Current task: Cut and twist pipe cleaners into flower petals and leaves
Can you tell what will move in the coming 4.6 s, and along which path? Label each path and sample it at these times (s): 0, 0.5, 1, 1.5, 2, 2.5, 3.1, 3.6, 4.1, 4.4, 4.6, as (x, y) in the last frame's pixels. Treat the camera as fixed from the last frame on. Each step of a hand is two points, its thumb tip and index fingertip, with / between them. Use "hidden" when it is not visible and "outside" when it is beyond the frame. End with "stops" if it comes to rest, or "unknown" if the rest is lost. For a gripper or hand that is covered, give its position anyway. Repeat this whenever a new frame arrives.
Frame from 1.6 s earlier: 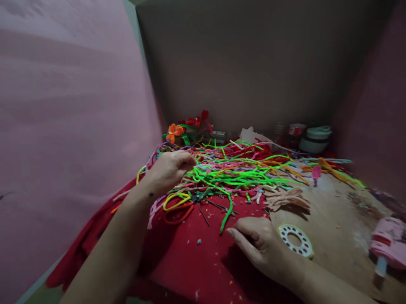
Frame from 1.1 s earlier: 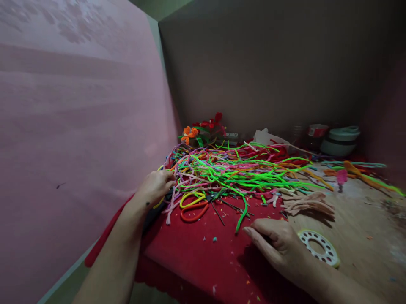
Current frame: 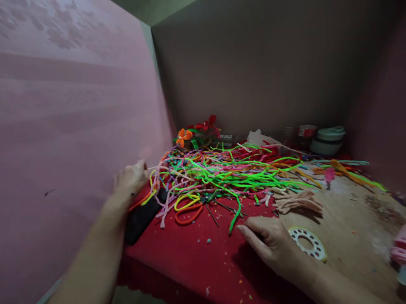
pale pink pipe cleaner: (164, 168) (167, 154) (190, 153) (279, 190) (285, 193) (275, 188) (251, 190) (254, 195) (254, 189) (253, 185) (247, 186)
left hand: (147, 171)/(145, 172) (147, 148)/(145, 146) (178, 154)/(175, 154) (271, 193)/(271, 197) (274, 210)/(270, 211) (255, 188)/(250, 194) (246, 199)/(247, 197) (254, 208)/(256, 201) (255, 210)/(262, 205) (255, 192)/(251, 192) (261, 196)/(259, 197)
right hand: (241, 228)/(258, 246) (242, 226)/(255, 244) (243, 225)/(252, 242) (240, 231)/(242, 240) (237, 238)/(243, 246) (271, 188)/(257, 196) (262, 189)/(253, 192) (258, 192)/(252, 201) (260, 191)/(259, 207) (260, 190)/(259, 203) (252, 201)/(257, 213)

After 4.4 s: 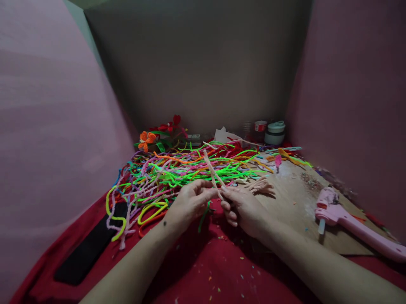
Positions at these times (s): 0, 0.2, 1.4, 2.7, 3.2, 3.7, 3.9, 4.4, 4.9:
pale pink pipe cleaner: (216, 182) (209, 184) (201, 182) (216, 187) (212, 199) (213, 195) (212, 200) (207, 191) (214, 205)
left hand: (217, 189)/(216, 189) (221, 191)/(222, 193) (208, 181)/(207, 188) (219, 194)/(223, 196) (216, 207)/(215, 211) (215, 199)/(216, 192) (213, 202)/(214, 206) (209, 191)/(204, 200) (215, 205)/(208, 215)
right hand: (221, 186)/(222, 199) (215, 198)/(221, 208) (211, 198)/(217, 209) (225, 203)/(232, 208) (219, 206)/(222, 217) (219, 196)/(217, 204) (217, 202)/(217, 213) (215, 196)/(216, 206) (217, 200)/(213, 200)

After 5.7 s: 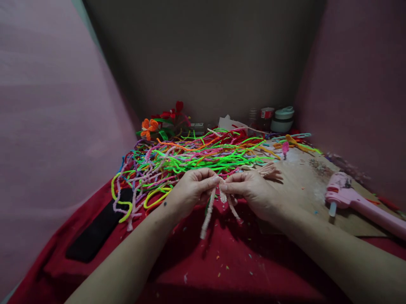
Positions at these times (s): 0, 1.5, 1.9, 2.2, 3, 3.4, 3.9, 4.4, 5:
pale pink pipe cleaner: (219, 187) (227, 188) (227, 185) (227, 180) (227, 182) (227, 183) (229, 182) stops
left hand: (222, 178)/(220, 186) (230, 184)/(224, 194) (231, 185)/(224, 194) (222, 189)/(216, 195) (230, 188)/(225, 192) (225, 182)/(223, 187) (233, 191)/(226, 182) (232, 188)/(226, 192) (226, 182)/(227, 190)
right hand: (222, 191)/(228, 198) (224, 180)/(226, 186) (226, 177)/(227, 182) (227, 176)/(228, 182) (226, 178)/(227, 185) (226, 178)/(227, 186) (228, 176)/(228, 179) (230, 174)/(233, 176) (231, 173)/(231, 176)

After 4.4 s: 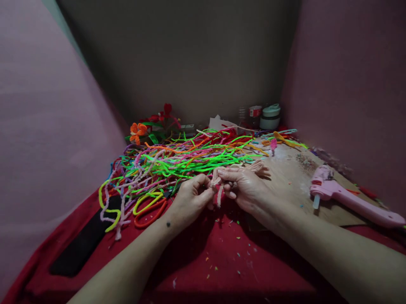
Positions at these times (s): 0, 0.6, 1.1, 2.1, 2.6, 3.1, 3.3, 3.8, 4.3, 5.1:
pale pink pipe cleaner: (218, 182) (217, 181) (213, 185) (212, 187) (211, 190) (213, 191) (214, 192) (216, 199) (219, 202) (221, 210)
scissors with red and yellow handles: (158, 203) (158, 203) (158, 203) (158, 203) (157, 202) (151, 200) (168, 213) (177, 212) (179, 216) (179, 218)
left hand: (218, 189)/(214, 194) (212, 184)/(213, 192) (214, 189)/(214, 198) (168, 182)/(168, 185) (149, 206)/(154, 205) (146, 213)/(158, 191) (161, 222)/(177, 202) (159, 220)/(182, 204) (159, 223)/(182, 208) (162, 218)/(180, 210)
right hand: (217, 175)/(219, 177) (217, 174)/(217, 177) (212, 184)/(214, 182) (213, 185)/(215, 182) (214, 188)/(216, 184) (215, 188)/(214, 185) (216, 190)/(215, 189) (216, 196)/(215, 194) (216, 200)/(215, 197) (215, 208)/(213, 204)

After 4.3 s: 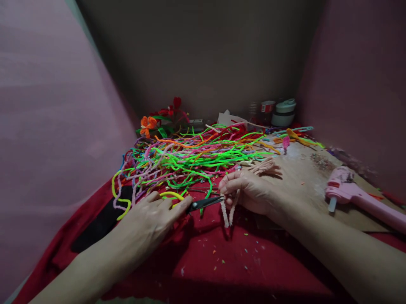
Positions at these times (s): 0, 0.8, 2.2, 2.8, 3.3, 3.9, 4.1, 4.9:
pale pink pipe cleaner: (228, 198) (230, 205) (231, 205) (224, 197) (221, 195) (219, 196) (219, 196) (217, 193)
scissors with red and yellow handles: (189, 208) (189, 210) (193, 209) (196, 195) (201, 188) (200, 187) (199, 187) (194, 185)
left hand: (169, 213)/(190, 200) (171, 208)/(189, 203) (176, 207)/(191, 199) (209, 204)/(204, 193) (214, 196)/(217, 193) (213, 195)/(208, 209) (210, 196)/(204, 209) (211, 194)/(211, 190)
right hand: (225, 195)/(224, 192) (223, 203)/(221, 199) (222, 204)/(221, 199) (220, 194)/(221, 189) (217, 195)/(220, 187) (218, 197)/(218, 190) (217, 197)/(218, 189) (216, 192)/(216, 183)

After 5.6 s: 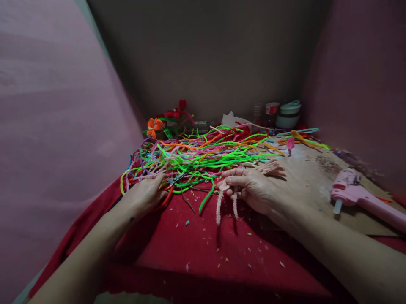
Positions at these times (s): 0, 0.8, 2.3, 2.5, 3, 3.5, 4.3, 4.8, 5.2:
pale pink pipe cleaner: (225, 188) (229, 181) (218, 174) (217, 174) (219, 175) (223, 174) (222, 180) (226, 177) (227, 174)
left hand: (166, 190)/(168, 182) (231, 204)/(242, 204) (217, 177)/(220, 178) (216, 176)/(218, 179) (219, 177)/(216, 183) (223, 182)/(218, 184) (227, 189)/(220, 192) (225, 186)/(220, 193) (225, 190)/(223, 186)
right hand: (225, 182)/(224, 177) (228, 181)/(230, 180) (227, 179)/(216, 173) (225, 181)/(210, 178) (225, 177)/(220, 175) (226, 178)/(221, 184) (224, 171)/(223, 174) (229, 166)/(229, 178) (224, 175)/(224, 179)

